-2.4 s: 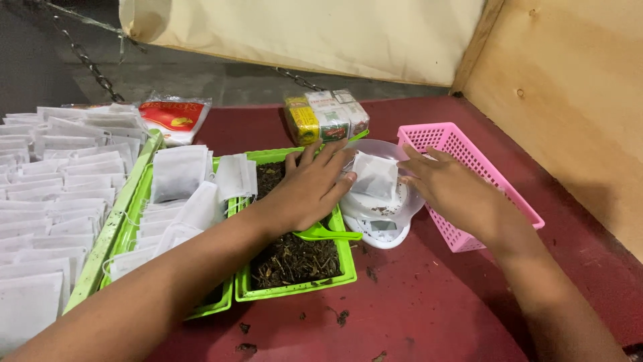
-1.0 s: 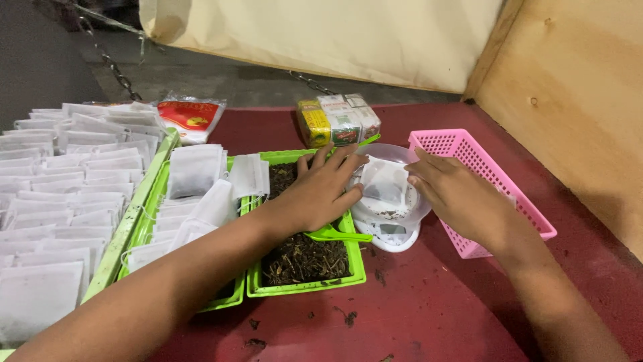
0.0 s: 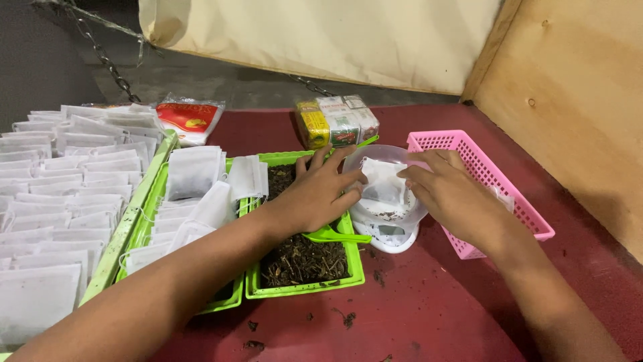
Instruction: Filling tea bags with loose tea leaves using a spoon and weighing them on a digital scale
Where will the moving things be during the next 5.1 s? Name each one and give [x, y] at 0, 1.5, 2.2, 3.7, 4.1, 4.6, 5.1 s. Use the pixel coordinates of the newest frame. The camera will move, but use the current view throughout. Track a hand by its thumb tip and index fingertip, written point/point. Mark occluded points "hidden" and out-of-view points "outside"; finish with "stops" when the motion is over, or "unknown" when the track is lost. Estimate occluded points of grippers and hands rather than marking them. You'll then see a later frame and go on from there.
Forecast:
white drawstring tea bag: [385, 184] [267, 170] [178, 189] [186, 186] stops
white drawstring tea bag: hidden hidden hidden [465, 191] [468, 191] [485, 192] [410, 157]
left hand: [356, 193]/[361, 181] [257, 167]/[260, 134] [176, 178]/[174, 166] [460, 192]/[454, 172] [455, 194]/[443, 180] [500, 175]/[478, 166] [400, 145]/[387, 150]
right hand: [410, 188]/[402, 182] [317, 204]/[294, 189] [191, 207]/[193, 202] [465, 212]/[459, 214] [467, 214]/[465, 208] [497, 182]/[491, 175] [515, 156]/[508, 144]

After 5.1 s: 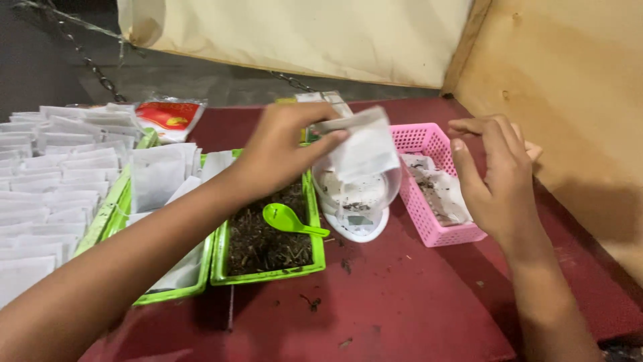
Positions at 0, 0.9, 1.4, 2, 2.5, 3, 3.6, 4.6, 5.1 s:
white drawstring tea bag: [360, 144] [283, 189] [297, 168] [274, 208] [276, 193] [267, 205] [259, 197] stops
left hand: [348, 132]/[339, 138] [263, 192]/[250, 187] [258, 193]/[255, 151] [288, 241]/[286, 162] [262, 220]/[272, 153] [276, 227]/[278, 175] [271, 224]/[266, 161] stops
right hand: [459, 141]/[453, 130] [307, 201]/[318, 186] [336, 178]/[345, 172] [298, 212]/[288, 198] [310, 202]/[304, 192] [309, 188]/[295, 193] [319, 181]/[299, 178] [317, 187]/[305, 207] [310, 190]/[301, 209]

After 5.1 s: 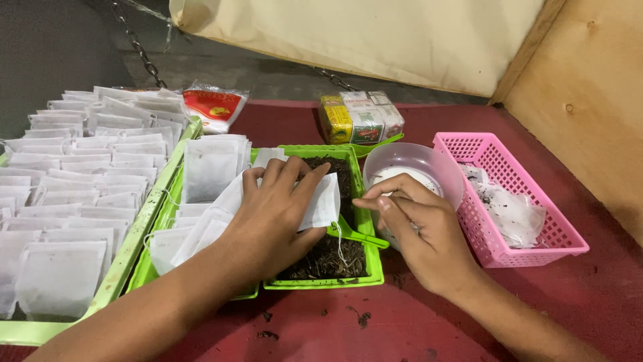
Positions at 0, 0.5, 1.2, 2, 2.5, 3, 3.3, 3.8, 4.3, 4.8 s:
white drawstring tea bag: [316, 201] [314, 199] [313, 205] [330, 226] [333, 222] [328, 205] [328, 226] [332, 229] [325, 210] [312, 194]
green plastic spoon: [353, 233] [353, 233] [344, 208] [347, 228] [347, 228] [347, 228] [347, 228] [347, 228] [347, 228] [340, 209]
left hand: [323, 230]/[326, 165] [320, 225]/[327, 164] [321, 230]/[321, 188] [351, 258]/[351, 206] [349, 248]/[347, 198] [327, 225]/[333, 198] [338, 249]/[344, 208] [340, 263]/[349, 196] [332, 226]/[333, 188] [323, 209]/[317, 174]
right hand: [382, 200]/[367, 218] [364, 239]/[357, 214] [365, 222]/[363, 212] [357, 232]/[347, 221] [371, 221]/[347, 217] [373, 213]/[369, 201] [362, 225]/[344, 221] [357, 229]/[349, 228] [370, 217]/[377, 205] [367, 225]/[362, 211]

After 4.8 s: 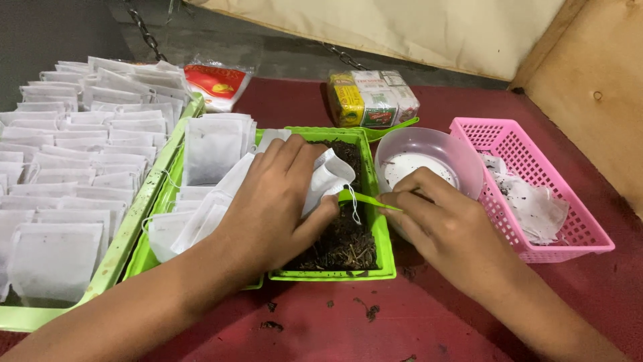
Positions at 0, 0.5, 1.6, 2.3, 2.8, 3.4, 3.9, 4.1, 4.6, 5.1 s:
green plastic spoon: [360, 198] [361, 202] [370, 237] [358, 242] [366, 216] [359, 200] [352, 201] [355, 222] [365, 208] [370, 196]
left hand: [336, 197]/[331, 157] [338, 202]/[333, 156] [338, 201]/[334, 161] [324, 202]/[324, 168] [322, 208]/[323, 157] [322, 206]/[321, 149] [322, 206]/[319, 149] [322, 207]/[320, 151] [323, 208]/[317, 145] [319, 205]/[327, 151]
right hand: [383, 215]/[378, 200] [400, 194]/[394, 186] [375, 224]/[369, 218] [386, 236]/[359, 236] [376, 219]/[384, 216] [389, 215]/[395, 215] [384, 214]/[361, 202] [381, 223]/[366, 215] [394, 198]/[384, 198] [398, 190]/[390, 188]

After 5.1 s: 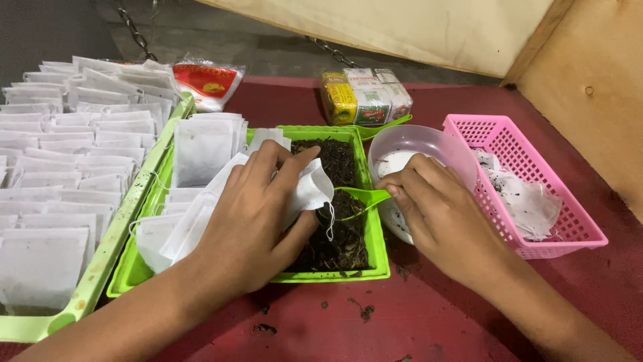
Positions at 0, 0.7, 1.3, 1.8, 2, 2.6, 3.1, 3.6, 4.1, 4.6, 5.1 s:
white drawstring tea bag: [306, 188] [302, 187] [305, 193] [318, 214] [322, 221] [310, 190] [304, 219] [310, 241] [340, 181] [352, 195] [381, 167]
green plastic spoon: [362, 199] [366, 185] [371, 191] [365, 203] [363, 212] [401, 156] [350, 235] stops
left hand: [311, 209]/[318, 153] [311, 212]/[311, 160] [313, 215]/[317, 165] [323, 237]/[336, 181] [333, 247]/[348, 185] [312, 206]/[336, 172] [336, 255]/[329, 226] [330, 253]/[374, 208] [336, 220]/[331, 222] [348, 238]/[347, 229] [372, 204]/[371, 195]
right hand: [392, 192]/[384, 189] [412, 176]/[400, 173] [419, 171]/[404, 175] [400, 191]/[384, 185] [375, 223]/[365, 183] [433, 177]/[450, 184] [368, 215]/[365, 174] [345, 268]/[339, 265] [368, 231]/[389, 214] [378, 215]/[412, 189] [417, 193]/[413, 174]

